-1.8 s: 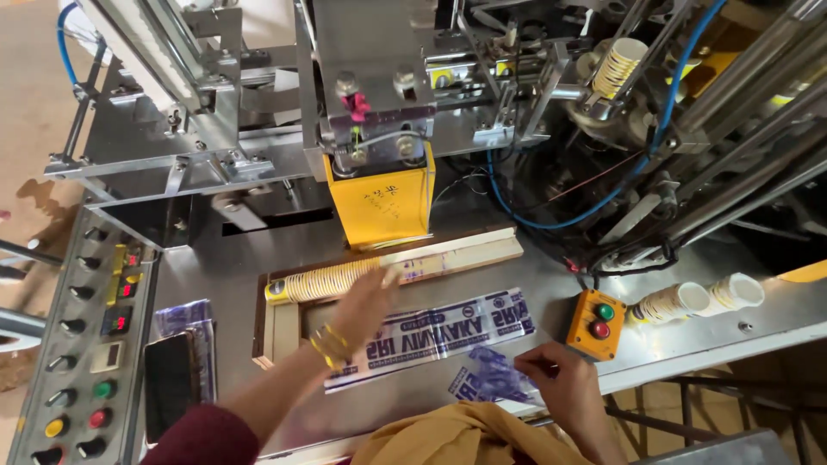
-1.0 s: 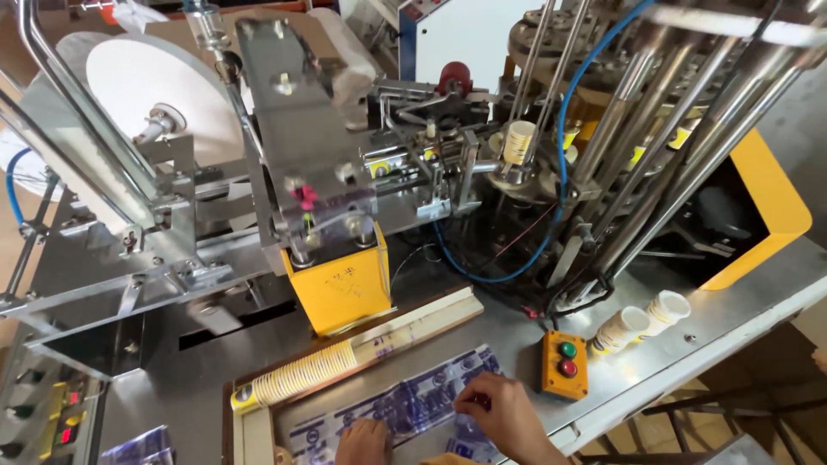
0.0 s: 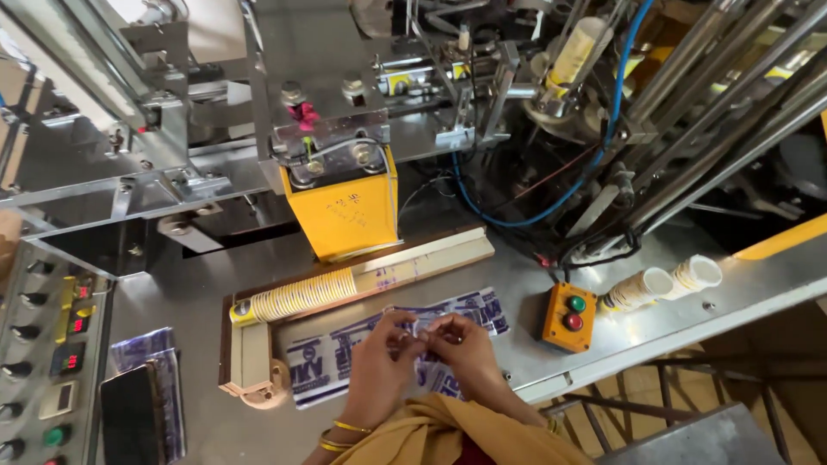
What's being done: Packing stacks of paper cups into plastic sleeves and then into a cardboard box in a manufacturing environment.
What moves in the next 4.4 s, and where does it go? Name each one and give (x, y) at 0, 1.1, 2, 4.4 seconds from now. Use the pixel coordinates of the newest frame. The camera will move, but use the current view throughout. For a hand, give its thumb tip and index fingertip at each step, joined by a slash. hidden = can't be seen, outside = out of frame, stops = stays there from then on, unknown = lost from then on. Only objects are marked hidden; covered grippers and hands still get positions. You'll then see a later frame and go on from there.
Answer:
clear plastic sleeve with purple print: (437, 362) (446, 364) (445, 340) hidden
left hand: (422, 344)/(414, 321) (424, 367)/(430, 355) (416, 332)/(412, 318) (537, 131)/(529, 55)
right hand: (428, 337)/(430, 332) (448, 348)/(448, 343) (461, 315)/(458, 308) (523, 348)/(507, 349)

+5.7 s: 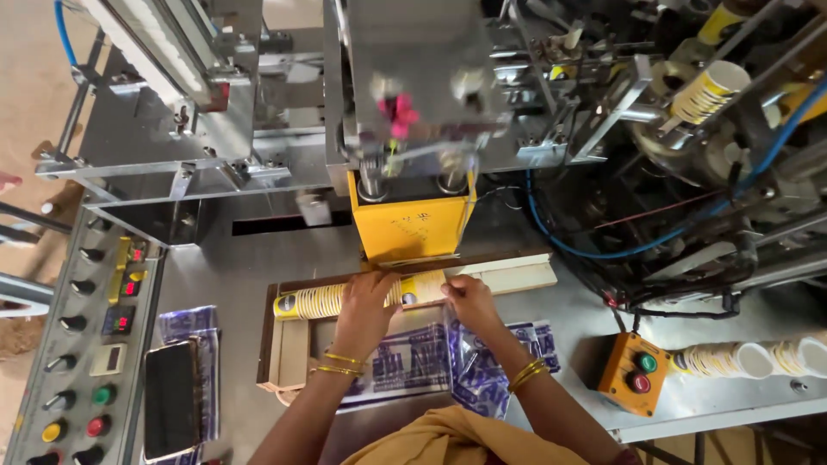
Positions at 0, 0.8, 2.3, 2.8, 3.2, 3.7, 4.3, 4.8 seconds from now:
long stack of yellow paper cups: (329, 301) (343, 299) hidden (364, 296) (364, 296) (364, 296) (359, 304) (371, 301)
clear plastic sleeve with purple print: (478, 368) (482, 372) hidden hidden (518, 419) (489, 395) (489, 387) (486, 380)
short stack of yellow paper cups: (708, 93) (708, 93) hidden (775, 226) (470, 358) hidden hidden (375, 340)
left hand: (400, 309)/(397, 274) (423, 306)/(421, 269) outside (766, 226)/outside (503, 381)/(488, 325) (402, 341)/(393, 304) (431, 304)/(448, 286) (315, 321)/(312, 294)
right hand: (443, 288)/(447, 293) (469, 288)/(466, 283) (576, 403)/(573, 390) (634, 386)/(659, 348) (497, 372)/(497, 369) (479, 300)/(484, 298) (488, 326)/(479, 303) (469, 299)/(460, 296)

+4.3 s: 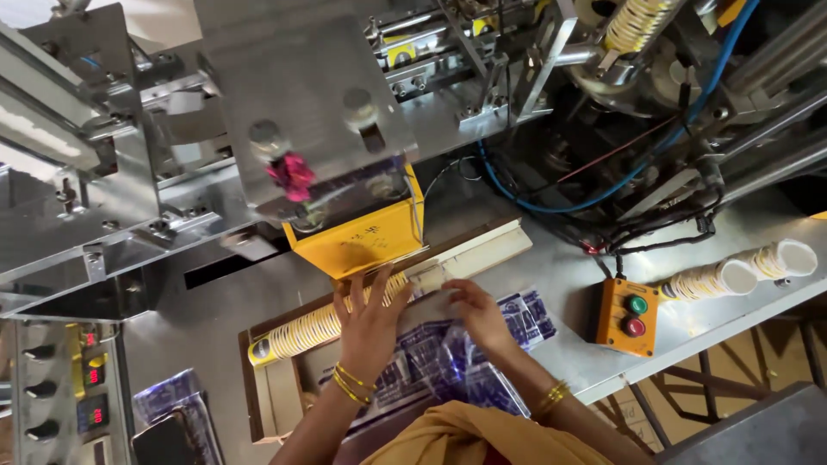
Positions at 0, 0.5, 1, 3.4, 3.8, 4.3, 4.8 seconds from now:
long stack of yellow paper cups: (326, 324) (338, 315) (325, 328) (376, 359) (433, 396) (434, 414) (404, 453)
clear plastic sleeve with purple print: (476, 368) (471, 360) (459, 372) (478, 395) (513, 375) (548, 448) outside
left hand: (397, 308)/(408, 285) (282, 361)/(270, 336) (399, 313)/(388, 281) (378, 339)/(374, 288) (424, 342)/(424, 310) (413, 411)/(385, 373) (354, 445)/(324, 416)
right hand: (459, 309)/(444, 288) (434, 287)/(425, 286) (407, 293)/(411, 286) (528, 409)/(508, 396) (529, 318)/(533, 310) outside outside

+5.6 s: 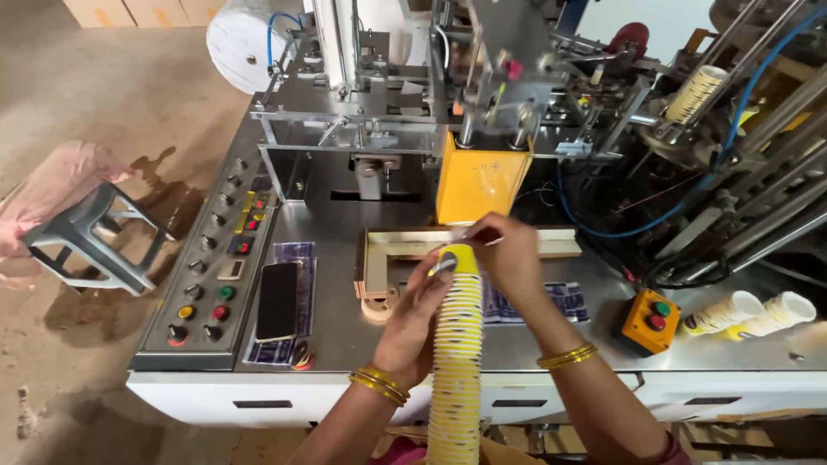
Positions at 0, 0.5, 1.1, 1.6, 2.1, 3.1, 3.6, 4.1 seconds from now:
long stack of yellow paper cups: (457, 355) (457, 351) (430, 333) (403, 312) (419, 312) (483, 308) (543, 174) hidden
clear plastic sleeve with purple print: (491, 291) (431, 251) (404, 227) (375, 234) (396, 246) (484, 299) (543, 174) (578, 345)
left hand: (446, 279)/(446, 253) (450, 280)/(446, 252) (412, 272)/(400, 247) (356, 259)/(359, 262) (370, 370)/(374, 365) (414, 310)/(421, 291) (478, 252)/(503, 242) (518, 338)/(536, 339)
right hand: (465, 241)/(477, 235) (476, 233)/(469, 230) (439, 233)/(444, 236) (424, 249)/(433, 254) (443, 219)/(445, 211) (523, 285)/(517, 266) (586, 281)/(578, 276) (566, 389)/(576, 386)

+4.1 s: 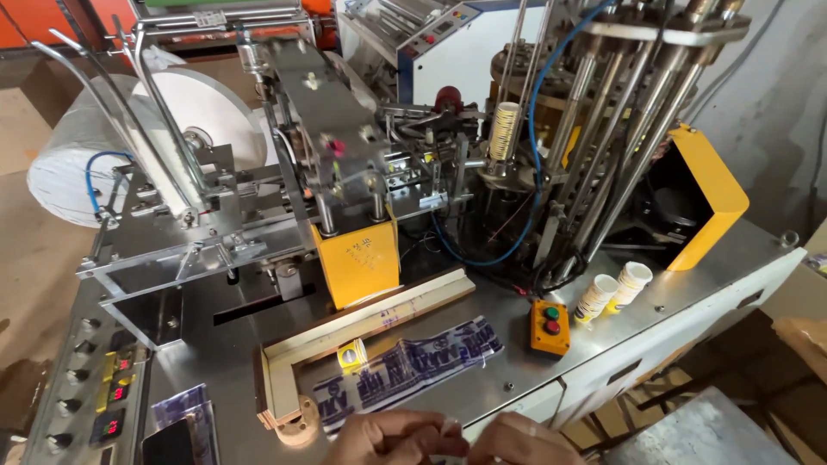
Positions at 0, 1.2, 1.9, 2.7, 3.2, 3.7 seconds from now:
long stack of yellow paper cups: hidden hidden (446, 319) outside hidden hidden
clear plastic sleeve with purple print: (450, 446) (516, 324) (450, 328) outside hidden hidden
left hand: (429, 434)/(448, 426) (475, 366)/(470, 364) (427, 369)/(432, 354) outside unknown
right hand: outside (507, 348)/(510, 344) (453, 367)/(470, 356) outside unknown

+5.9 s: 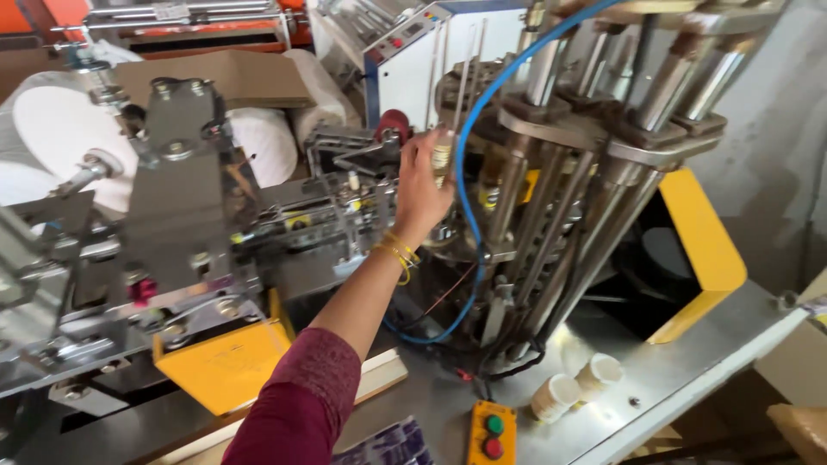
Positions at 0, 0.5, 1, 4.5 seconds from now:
medium stack of yellow paper cups: (441, 158) (468, 73) (465, 195) outside
left hand: (448, 174)/(432, 131) (448, 108)/(445, 43) (457, 226)/(405, 131) outside/(257, 462)

